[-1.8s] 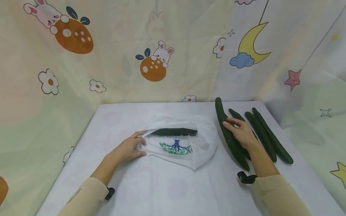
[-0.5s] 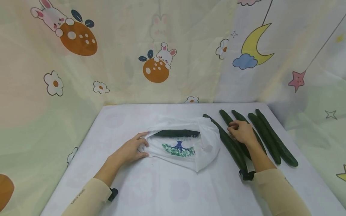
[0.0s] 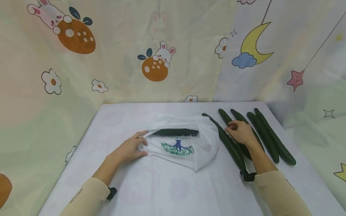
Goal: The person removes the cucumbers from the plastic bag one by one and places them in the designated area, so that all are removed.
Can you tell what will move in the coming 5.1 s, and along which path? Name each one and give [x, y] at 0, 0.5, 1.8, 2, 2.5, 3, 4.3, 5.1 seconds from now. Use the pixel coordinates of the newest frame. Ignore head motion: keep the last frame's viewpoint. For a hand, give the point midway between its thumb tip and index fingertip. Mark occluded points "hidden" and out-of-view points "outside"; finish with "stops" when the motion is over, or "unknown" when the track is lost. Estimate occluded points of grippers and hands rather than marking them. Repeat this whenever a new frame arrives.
long green cucumber: [179, 132] [179, 132] [179, 132] [179, 132] [179, 132] [157, 132] [167, 133] [161, 136]
white printed plastic bag: [180, 145] [180, 145] [173, 148] [168, 149] [168, 151] [168, 147] [161, 142] [157, 144]
left hand: [147, 151] [146, 152] [141, 151] [141, 151] [141, 152] [141, 149] [126, 147] [124, 146]
right hand: [229, 127] [227, 125] [164, 138] [157, 143] [150, 148] [156, 144] [164, 135] [158, 137]

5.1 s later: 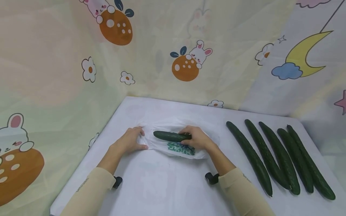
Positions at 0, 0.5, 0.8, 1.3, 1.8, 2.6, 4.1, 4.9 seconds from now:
long green cucumber: [183, 138] [179, 137] [178, 137] [176, 136] [178, 133] [181, 128] [216, 131] [227, 132]
right hand: [180, 139] [174, 139] [173, 138] [170, 134] [169, 131] [172, 124] [200, 119] [218, 124]

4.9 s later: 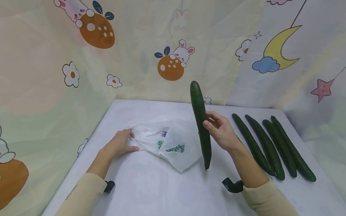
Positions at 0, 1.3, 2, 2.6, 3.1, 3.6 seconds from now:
long green cucumber: [202, 124] [224, 135] [228, 141] [229, 147] [228, 148] hidden
right hand: [202, 120] [224, 127] [228, 130] [226, 135] [224, 137] unknown

